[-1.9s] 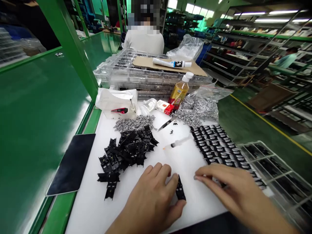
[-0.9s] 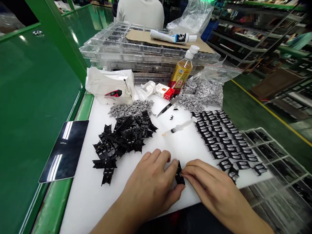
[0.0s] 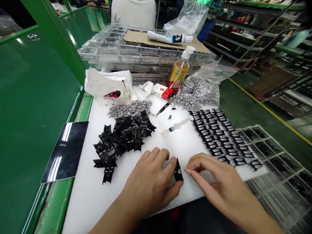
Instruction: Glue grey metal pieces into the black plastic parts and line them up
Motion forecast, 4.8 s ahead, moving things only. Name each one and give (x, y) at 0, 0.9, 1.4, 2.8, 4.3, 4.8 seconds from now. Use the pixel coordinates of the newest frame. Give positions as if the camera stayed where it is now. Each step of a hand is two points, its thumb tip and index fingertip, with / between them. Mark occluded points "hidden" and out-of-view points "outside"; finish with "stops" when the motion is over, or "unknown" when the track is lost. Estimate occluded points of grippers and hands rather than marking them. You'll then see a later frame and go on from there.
black plastic part: (178, 171) (177, 170) (178, 171) (178, 171) (185, 170) (186, 168)
small grey metal piece: hidden hidden (196, 146) hidden (182, 168) (183, 166)
left hand: (179, 181)/(177, 165) (174, 180)/(176, 164) (176, 180)/(178, 163) (179, 181)/(178, 164) (174, 177)/(184, 175) (174, 175)/(184, 174)
right hand: (193, 169)/(192, 175) (170, 107)/(170, 103) (200, 143)/(197, 143) (186, 172)/(176, 174) (192, 175)/(187, 165) (191, 173)/(186, 165)

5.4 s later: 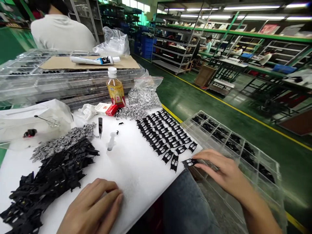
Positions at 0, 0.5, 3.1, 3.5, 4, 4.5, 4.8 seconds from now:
black plastic part: (190, 162) (185, 156) stops
black plastic part: hidden hidden hidden hidden (102, 195) (120, 194) (122, 194)
clear glue syringe: (112, 141) (112, 141) (112, 141) (112, 141) (112, 141) (112, 141) (111, 151)
left hand: (118, 202)/(125, 199) (118, 200)/(124, 199) (120, 197)/(125, 199) outside (114, 227)/outside (124, 211)/(113, 220) (125, 205)/(124, 180)
right hand: (199, 164)/(194, 159) (194, 158)/(188, 153) (197, 153)/(198, 147) (76, 205)/(63, 190) (116, 190)/(109, 196) (132, 180)/(126, 179) (103, 160)/(108, 156)

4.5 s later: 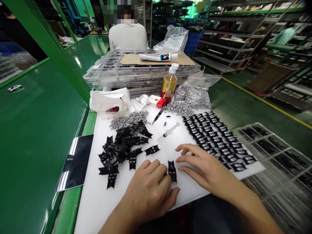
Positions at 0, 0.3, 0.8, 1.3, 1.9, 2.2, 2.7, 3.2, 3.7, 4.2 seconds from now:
black plastic part: (172, 171) (173, 172) (174, 177) stops
clear glue syringe: (169, 132) (170, 134) (232, 179) (221, 173) (210, 167) (209, 169) (210, 170) (212, 172) stops
left hand: (177, 186)/(167, 189) (175, 182)/(175, 162) (177, 186)/(174, 171) stops
right hand: (184, 165)/(179, 162) (166, 139)/(168, 137) (207, 175)/(205, 178) unknown

